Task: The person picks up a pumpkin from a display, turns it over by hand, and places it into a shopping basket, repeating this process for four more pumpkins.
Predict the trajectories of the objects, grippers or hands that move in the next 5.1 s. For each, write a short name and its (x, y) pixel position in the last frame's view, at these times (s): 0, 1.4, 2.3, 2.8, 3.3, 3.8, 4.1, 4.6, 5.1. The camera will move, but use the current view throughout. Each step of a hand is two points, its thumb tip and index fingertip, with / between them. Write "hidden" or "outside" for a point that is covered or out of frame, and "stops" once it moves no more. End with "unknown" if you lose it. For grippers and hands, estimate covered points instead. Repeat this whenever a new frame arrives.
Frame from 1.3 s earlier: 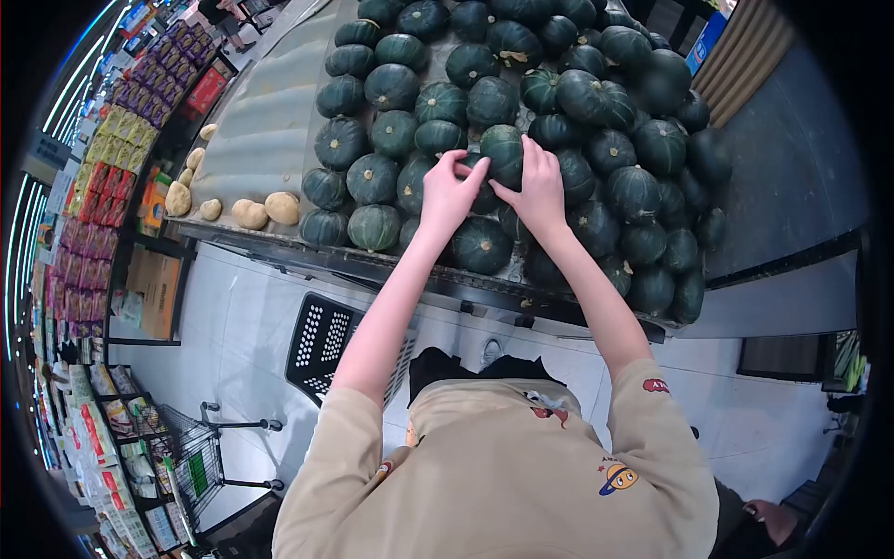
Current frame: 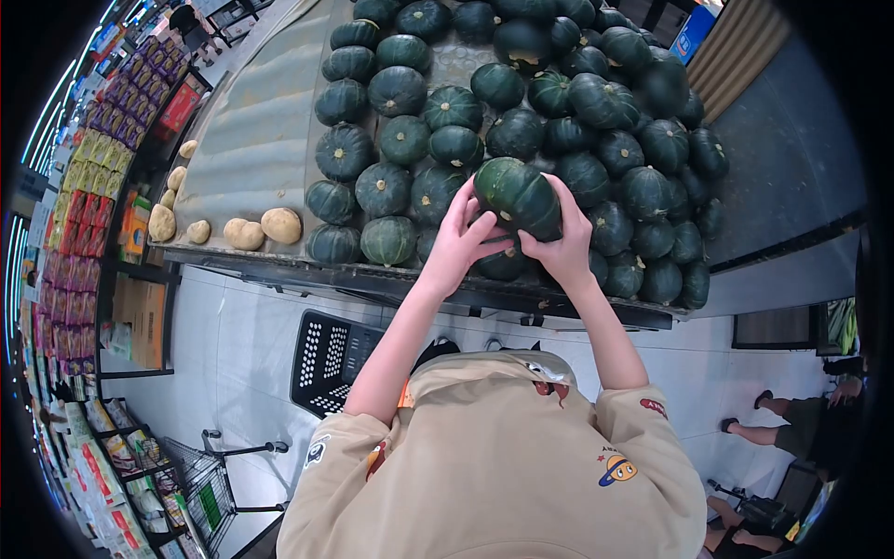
dark green pumpkin: (517, 197) (496, 212) (490, 243) (457, 301) (353, 376) (378, 381) (392, 377) stops
left hand: (490, 213)/(480, 178) (463, 237)/(473, 197) (436, 257)/(473, 233) (401, 362)/(398, 336) (405, 450)/(393, 447) (393, 422)/(385, 411) (351, 418)/(341, 423) (350, 418)/(340, 419) (365, 418)/(361, 420)
right hand: (520, 231)/(543, 175) (502, 243)/(530, 198) (516, 297)/(516, 188) (481, 330)/(448, 281) (334, 379)/(338, 365) (375, 397)/(368, 369) (393, 390)/(384, 367) (397, 387)/(390, 366) (332, 393)/(338, 390)

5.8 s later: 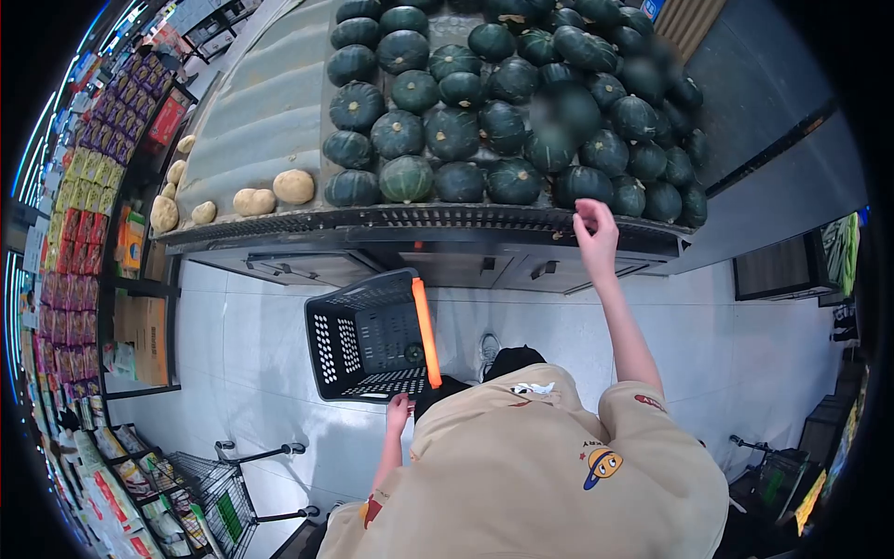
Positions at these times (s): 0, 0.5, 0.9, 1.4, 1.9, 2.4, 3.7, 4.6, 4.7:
green pumpkin with pale stripes: (549, 148) (549, 148) (549, 148) (549, 148) (545, 146) (563, 143) (486, 240) (467, 239) (468, 240)
left hand: (404, 394)/(407, 391) (416, 349)/(415, 340) (423, 333)/(417, 318) (512, 224)/(503, 197) (529, 206)/(525, 174) (528, 208)/(521, 173) (503, 280)/(450, 217) (450, 255)/(449, 222) (433, 249)/(464, 225)
right hand: (577, 216)/(579, 204) (570, 203)/(606, 169) (572, 201)/(605, 171) (557, 187)/(575, 144) (552, 169)/(546, 125) (588, 135)/(569, 131) (525, 217)/(478, 224) (495, 258)/(483, 201) (480, 281)/(488, 196)

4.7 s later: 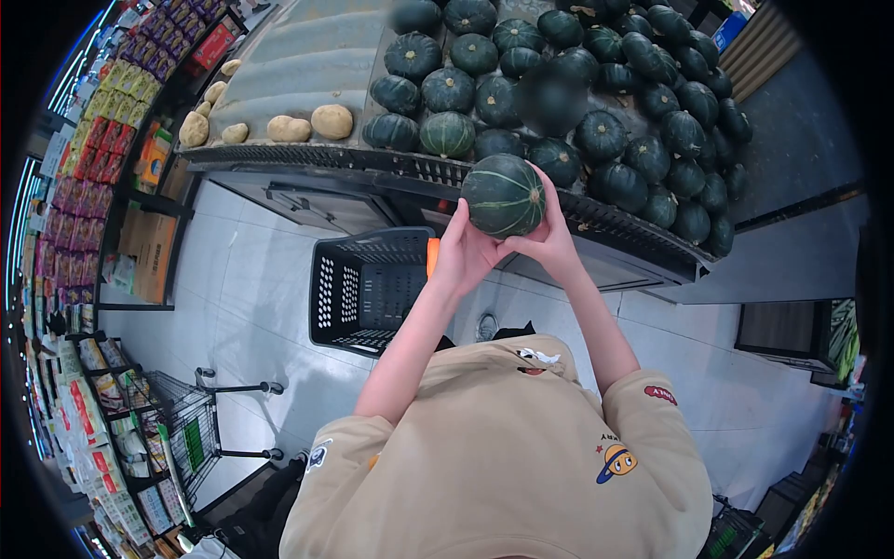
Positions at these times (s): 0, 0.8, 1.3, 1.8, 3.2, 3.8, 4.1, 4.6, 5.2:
green pumpkin with pale stripes: (503, 196) (503, 205) (448, 233) (366, 299) (405, 291) (409, 296) (409, 296) hidden hidden
left hand: (465, 199)/(499, 186) (475, 210)/(474, 188) (454, 254)/(422, 226) (373, 302)/(362, 293) (414, 310)/(405, 298) (335, 334)/(335, 328) (329, 348)/(332, 345) (364, 341)/(364, 336) (472, 202)/(478, 194)
right hand: (504, 241)/(530, 162) (494, 246)/(524, 171) (454, 265)/(455, 201) (390, 315)/(377, 255) (447, 292)/(447, 264) (418, 294)/(418, 269) (498, 337)/(499, 326) (576, 444)/(573, 447) (584, 420)/(580, 421)

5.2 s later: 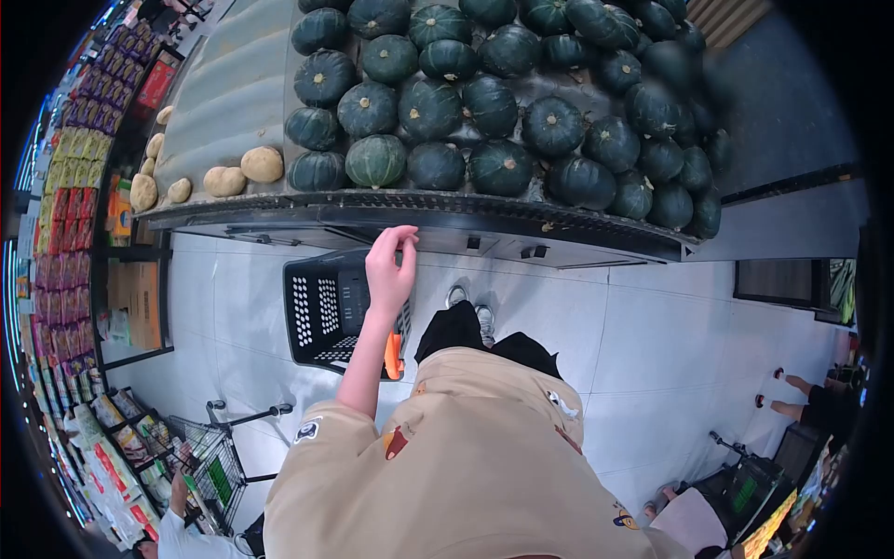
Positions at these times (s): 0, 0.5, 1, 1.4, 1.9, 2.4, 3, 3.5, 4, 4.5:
dark green pumpkin: (500, 168) (500, 168) (500, 168) (500, 168) (500, 168) (513, 164) (516, 157) (518, 165) stops
left hand: (409, 240)/(414, 231) (410, 194)/(416, 186) (418, 182)/(423, 174) (436, 175)/(440, 167) (517, 188)/(482, 147) (527, 185)/(493, 138) (520, 148)/(500, 148) (505, 151)/(498, 156) (493, 177)/(478, 160) (475, 182)/(479, 169)
right hand: (577, 412)/(574, 413) (562, 414)/(561, 413) (574, 407)/(574, 404) (583, 407)/(583, 403) (606, 222)/(613, 200) (570, 193)/(573, 175) (539, 187)/(555, 142) (506, 199)/(538, 132) (505, 211)/(538, 143) (504, 208)/(539, 133)

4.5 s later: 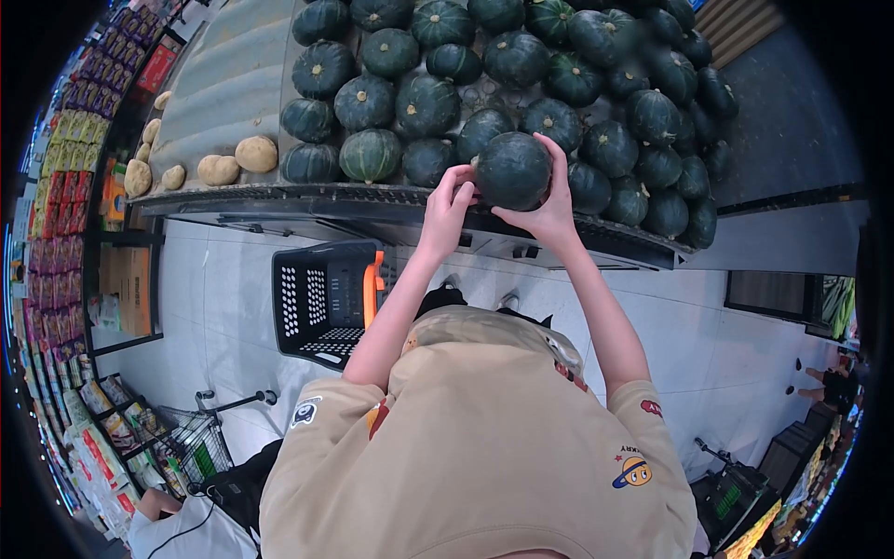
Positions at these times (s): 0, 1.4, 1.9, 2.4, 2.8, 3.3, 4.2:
dark green pumpkin: (513, 170) (526, 131) (511, 138) (514, 145) (540, 158) (501, 159) (312, 333)
left hand: (469, 181)/(473, 168) (488, 142)/(503, 127) (512, 167)/(476, 113) (489, 158)/(494, 130) (528, 172)/(515, 139) (523, 194)/(465, 147) (312, 342)/(293, 328)
right hand: (497, 209)/(537, 135) (506, 181)/(558, 99) (499, 182)/(544, 104) (499, 201)/(545, 108) (532, 209)/(574, 119) (513, 214)/(519, 117) (320, 354)/(293, 326)

